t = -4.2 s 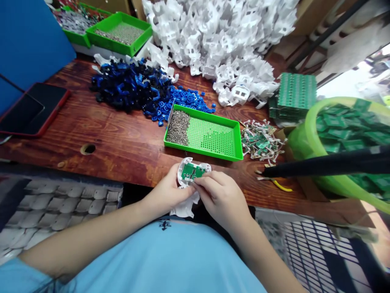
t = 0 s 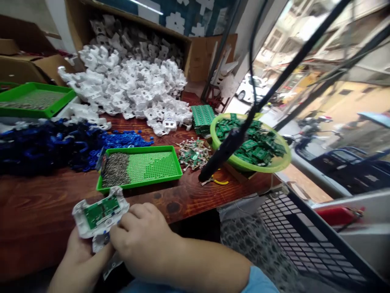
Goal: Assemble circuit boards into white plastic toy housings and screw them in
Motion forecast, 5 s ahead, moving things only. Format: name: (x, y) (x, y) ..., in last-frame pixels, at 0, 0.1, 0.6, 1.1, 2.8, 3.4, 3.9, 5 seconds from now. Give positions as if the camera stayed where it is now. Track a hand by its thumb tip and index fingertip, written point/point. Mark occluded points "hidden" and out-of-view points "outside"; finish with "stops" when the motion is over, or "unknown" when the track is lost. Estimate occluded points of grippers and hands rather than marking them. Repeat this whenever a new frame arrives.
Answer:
white plastic toy housing: hidden (109, 226) (110, 235) (30, 255) (142, 210) stops
green main circuit board: hidden (106, 207) (106, 215) (28, 232) (142, 197) stops
small round blue plastic insert: (106, 236) (106, 238) (104, 245) (35, 261) (143, 217) stops
small green circuit board with wires: hidden hidden hidden hidden hidden hidden (220, 184) (141, 234)
right hand: (117, 241)/(122, 235) (118, 240)/(117, 232) (121, 241)/(113, 237) (143, 218)/(138, 216) (217, 164)/(217, 168) (210, 158)/(211, 160) (222, 179)/(223, 183) (156, 238)/(146, 228)

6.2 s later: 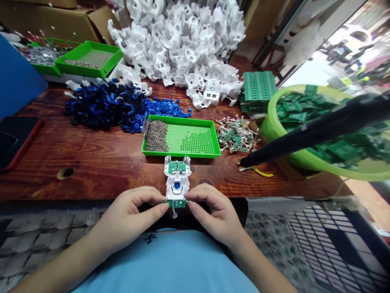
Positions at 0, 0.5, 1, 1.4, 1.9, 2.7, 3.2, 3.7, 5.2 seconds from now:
small green circuit board with wires: (175, 203) (175, 207) (176, 204) (181, 205) (186, 207) (160, 201) (134, 194) (176, 170) (175, 205)
left hand: (169, 205)/(170, 211) (168, 206)/(167, 212) (168, 205)/(171, 211) (171, 211)/(176, 212) (173, 212)/(182, 212) (152, 201)/(155, 208) (126, 189)/(139, 182) (90, 117)/(95, 114) (166, 216)/(174, 205)
right hand: (191, 204)/(185, 199) (194, 199)/(189, 196) (189, 212)/(185, 209) (194, 210)/(190, 211) (206, 205)/(210, 182) (173, 206)/(164, 196) (148, 196)/(134, 191) (183, 180)/(179, 169) (187, 213)/(179, 203)

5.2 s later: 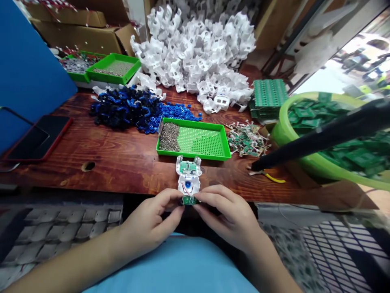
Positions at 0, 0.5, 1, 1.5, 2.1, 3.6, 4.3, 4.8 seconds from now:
small green circuit board with wires: (189, 199) (189, 199) (184, 195) (182, 192) (182, 193) (181, 193) (180, 197) (181, 208)
dark blue plastic bracket: hidden hidden (183, 199) (178, 194) (179, 197) (178, 198) (177, 202) (186, 217)
left hand: (181, 209)/(187, 200) (180, 207)/(188, 198) (180, 199)/(185, 192) (179, 195)/(183, 190) (182, 198)/(190, 187) (178, 195)/(180, 190) (180, 200)/(181, 193) (184, 210)/(187, 202)
right hand: (201, 208)/(193, 197) (200, 205)/(192, 195) (193, 200)/(191, 200) (188, 201)/(185, 193) (188, 200)/(185, 197) (188, 202)/(185, 195) (185, 208)/(184, 198) (186, 225)/(186, 206)

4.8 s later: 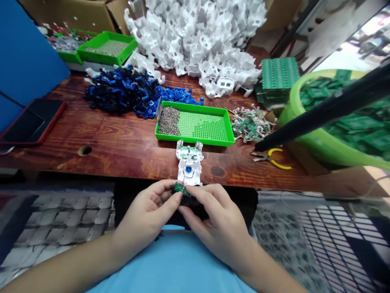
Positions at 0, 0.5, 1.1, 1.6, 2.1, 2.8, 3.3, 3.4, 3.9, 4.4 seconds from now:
white plastic toy housing: (190, 164) (190, 164) (190, 164) (188, 173) (186, 185) (177, 187) (180, 186) (179, 184) (186, 193) (192, 195)
green main circuit board: (190, 153) (190, 153) (190, 152) (187, 159) (185, 170) (178, 172) (179, 173) (178, 171) (185, 176) (192, 180)
small green circuit board with wires: (181, 190) (209, 144) (191, 166) (189, 178) (186, 191) (177, 193) (176, 194) (178, 192) (185, 202) (190, 206)
dark blue plastic bracket: (186, 199) (208, 150) (192, 171) (191, 184) (190, 197) (180, 200) (181, 201) (181, 199) (187, 207) (191, 211)
left hand: (184, 192)/(187, 185) (171, 173)/(174, 165) (189, 179)/(188, 161) (194, 193)/(189, 174) (187, 200)/(186, 183) (184, 198)/(183, 187) (184, 196)/(185, 183) (184, 195)/(184, 181) (189, 204)/(185, 184) (191, 210)/(193, 192)
right hand: (187, 207)/(186, 187) (209, 162)/(212, 144) (198, 178)/(192, 163) (199, 190)/(191, 177) (197, 200)/(187, 188) (187, 203)/(180, 193) (186, 207)/(180, 193) (188, 207)/(183, 190) (196, 205)/(192, 200) (194, 210)/(192, 197)

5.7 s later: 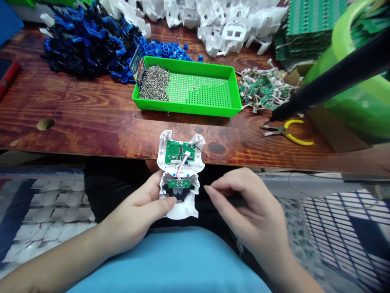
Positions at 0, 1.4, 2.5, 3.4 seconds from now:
white plastic toy housing: (181, 175) (180, 174) (175, 171) (178, 166)
green main circuit board: (180, 153) (180, 155) (175, 149) (178, 144)
small green circuit board with wires: (179, 184) (178, 182) (175, 180) (176, 174)
dark blue plastic bracket: (180, 193) (170, 188) (176, 188) (178, 184)
left hand: (179, 194)/(185, 171) (176, 185)/(181, 160) (172, 184)/(176, 160) (174, 174)/(177, 153)
right hand: (208, 193)/(206, 187) (177, 204)/(178, 194) (190, 183)/(188, 174) (191, 180)/(186, 172)

